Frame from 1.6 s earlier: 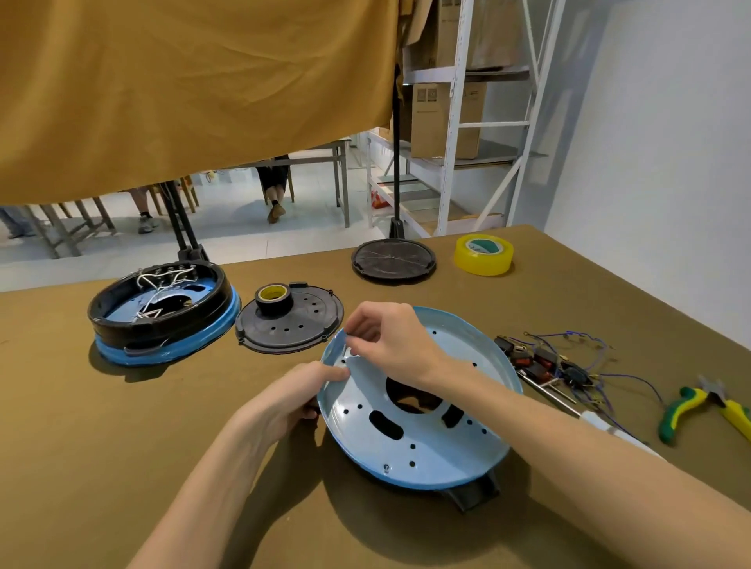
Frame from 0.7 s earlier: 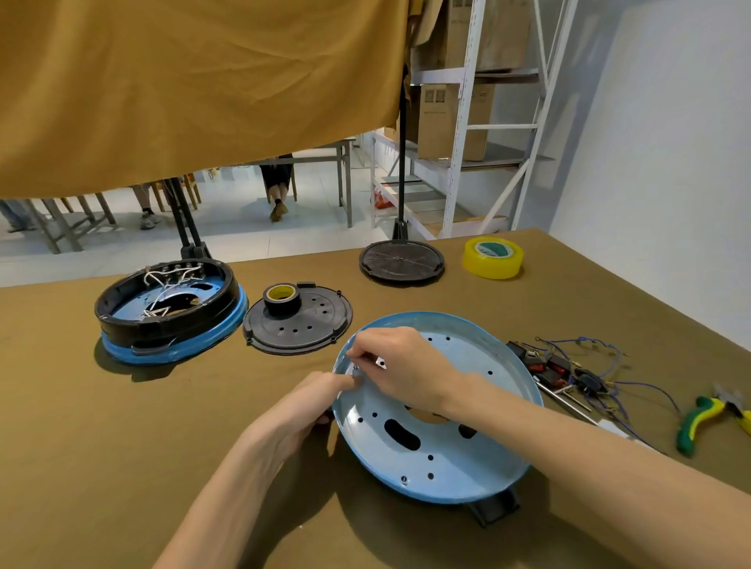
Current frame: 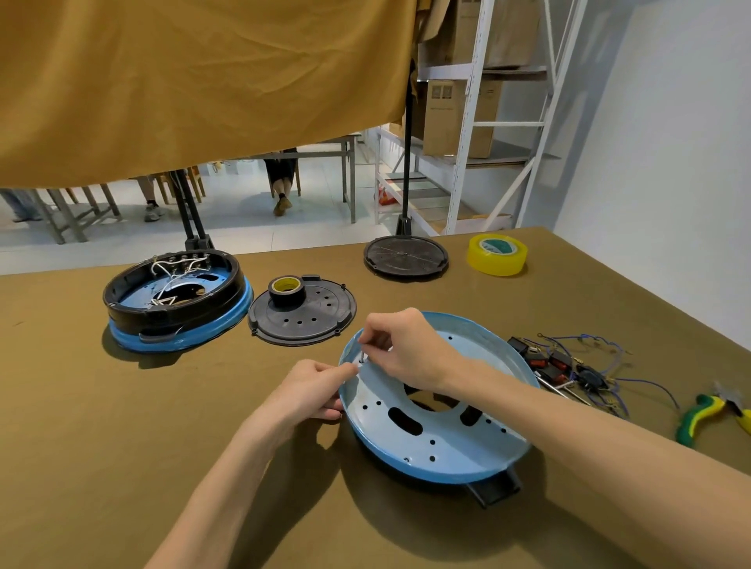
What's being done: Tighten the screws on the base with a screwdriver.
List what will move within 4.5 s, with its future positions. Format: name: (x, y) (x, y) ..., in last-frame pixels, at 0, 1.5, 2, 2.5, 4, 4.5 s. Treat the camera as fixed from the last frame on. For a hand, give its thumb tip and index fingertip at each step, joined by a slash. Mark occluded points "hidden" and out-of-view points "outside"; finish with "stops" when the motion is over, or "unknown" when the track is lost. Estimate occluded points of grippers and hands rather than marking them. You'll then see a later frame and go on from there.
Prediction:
left hand: (356, 365)/(355, 379) (349, 353)/(369, 358) (348, 355)/(366, 360) (345, 352)/(366, 355) (346, 358)/(357, 342) (344, 360)/(356, 346)
right hand: (369, 342)/(368, 345) (365, 343)/(361, 353) (366, 342)/(360, 350) (362, 346)/(358, 353) (369, 347)/(367, 345) (367, 353)/(353, 350)

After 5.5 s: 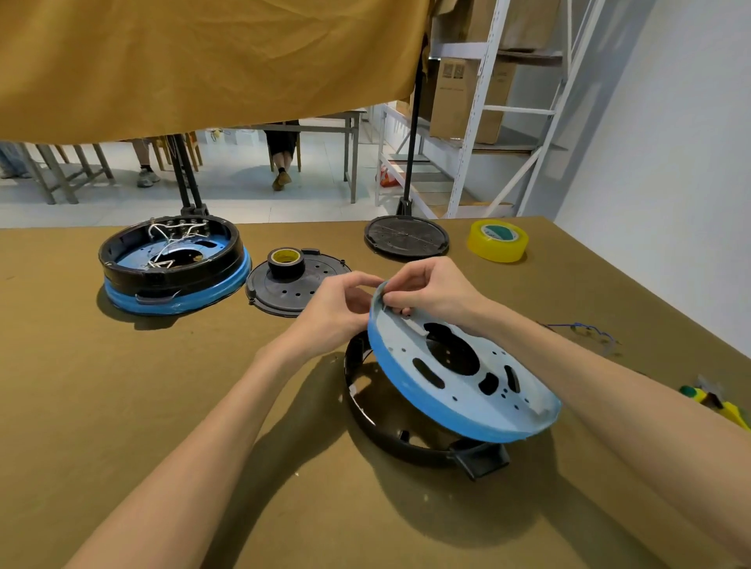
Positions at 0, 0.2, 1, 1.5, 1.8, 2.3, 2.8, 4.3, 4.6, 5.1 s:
light blue perforated metal plate: (460, 364) (451, 372) (437, 370) stops
left hand: (390, 317)/(387, 282) (377, 338)/(380, 304) (372, 342)/(377, 305) (361, 344)/(370, 311) (340, 321)/(360, 314) (341, 327)/(355, 357) (339, 330)/(359, 354) (340, 330)/(355, 356) (339, 331)/(358, 341) (340, 332)/(358, 340)
right hand: (387, 301)/(384, 294) (375, 319)/(370, 312) (364, 319)/(357, 318) (360, 327)/(356, 325) (363, 335)/(353, 334) (357, 335)/(347, 334) (354, 329)/(349, 333) (354, 328)/(359, 330) (350, 334)/(359, 329) (361, 342)/(350, 338)

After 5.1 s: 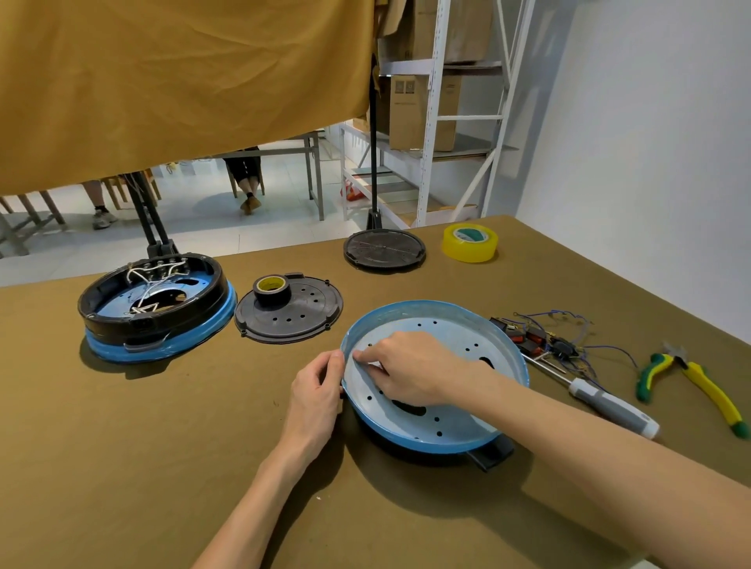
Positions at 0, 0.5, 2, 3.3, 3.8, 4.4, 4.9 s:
grey and white screwdriver: (589, 394) (589, 394) (406, 293) (356, 282) (361, 289) stops
left hand: (338, 351)/(356, 356) (345, 349)/(351, 333) (345, 327)/(348, 293) (354, 332)/(361, 329) (357, 334)/(363, 317) (345, 341)/(364, 349) (341, 342)/(351, 341)
right hand: (360, 357)/(348, 355) (507, 313)/(494, 312) (404, 289)/(410, 277) (336, 270)/(342, 230) (334, 258)/(360, 245) (346, 267)/(346, 251) (350, 272)/(345, 246)

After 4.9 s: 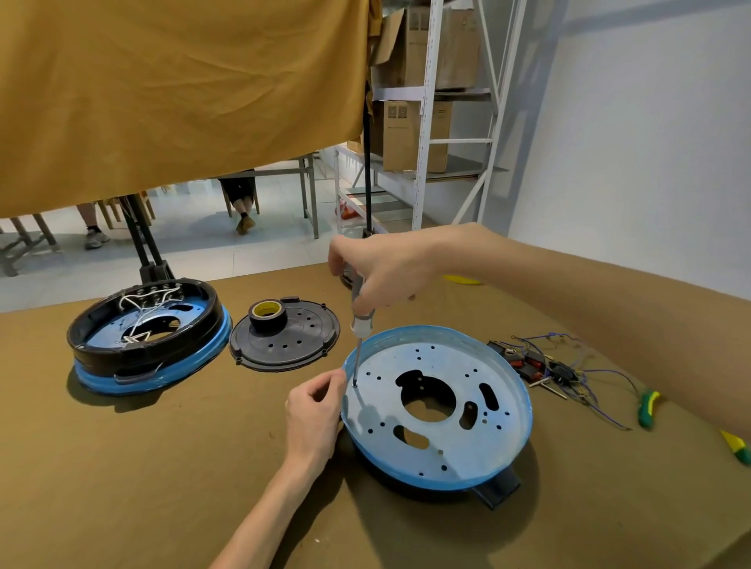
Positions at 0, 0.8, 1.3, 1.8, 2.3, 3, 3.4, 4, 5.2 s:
grey and white screwdriver: (363, 319) (359, 319) (359, 321) (367, 321) (400, 301) (418, 345) (409, 386) (419, 389) (425, 384)
black plastic base ring with handle: (428, 494) (428, 494) (428, 494) (428, 494) (429, 496) (428, 495) (432, 495) (439, 494) (448, 497)
left hand: (340, 370)/(350, 369) (338, 369)/(349, 364) (339, 367)/(351, 365) (339, 369)/(354, 366) (334, 411)/(350, 408) (343, 409)/(356, 401) (349, 412)/(360, 403) (346, 406)/(356, 395) (363, 398)/(369, 399)
right hand: (350, 301)/(344, 275) (353, 303)/(348, 284) (346, 303)/(340, 278) (360, 310)/(352, 280) (389, 258)/(411, 265) (392, 357)/(418, 365) (376, 375)/(393, 389) (375, 400)/(392, 387) (382, 393)/(390, 384)

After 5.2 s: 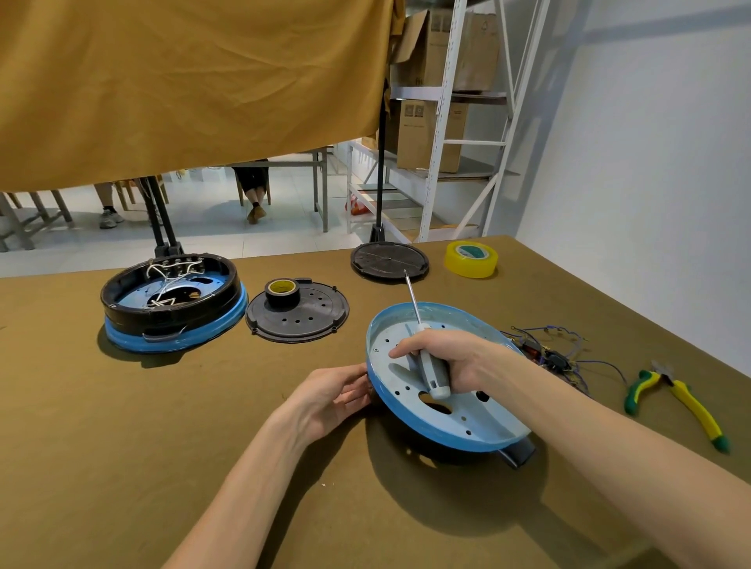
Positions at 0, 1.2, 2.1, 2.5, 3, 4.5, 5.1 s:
grey and white screwdriver: (428, 358) (416, 348) (438, 320) (439, 274) (414, 284) (388, 288) (390, 290)
left hand: (370, 368)/(375, 371) (364, 354)/(369, 364) (375, 345)/(363, 361) (372, 344)/(353, 360) (372, 347)/(354, 362) (374, 348)/(346, 366) (371, 347)/(343, 365)
right hand: (388, 362)/(396, 356) (381, 366)/(395, 364) (413, 328)/(433, 337) (451, 264)/(461, 261) (413, 250)/(426, 255) (386, 271)/(382, 250) (377, 259)/(380, 253)

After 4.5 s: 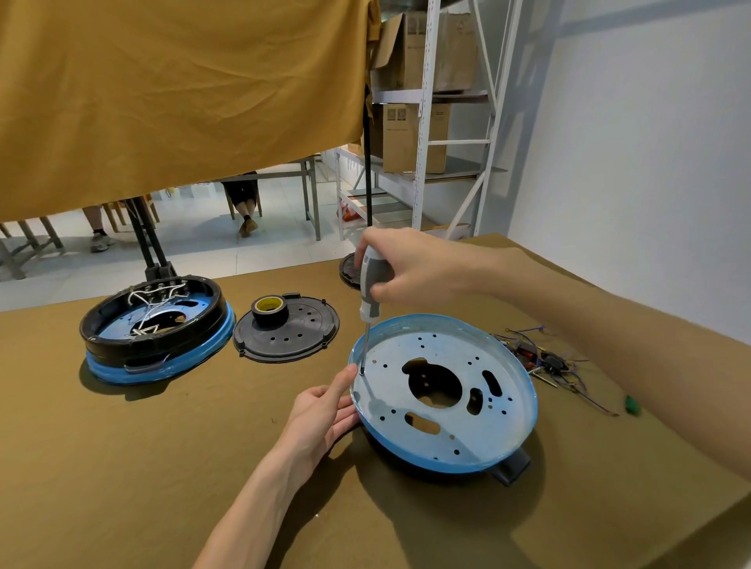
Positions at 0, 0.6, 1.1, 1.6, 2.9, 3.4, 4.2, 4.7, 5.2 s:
black plastic base ring with handle: (437, 476) (438, 477) (435, 478) (434, 478) (436, 478) (435, 481) (433, 486) stops
right hand: (366, 286)/(361, 265) (356, 274)/(360, 267) (349, 280)/(357, 267) (355, 280)/(366, 264) (357, 285)/(354, 260) (366, 297)/(368, 277) (345, 284)/(374, 278) (346, 289)/(377, 275) (356, 295)/(385, 284)

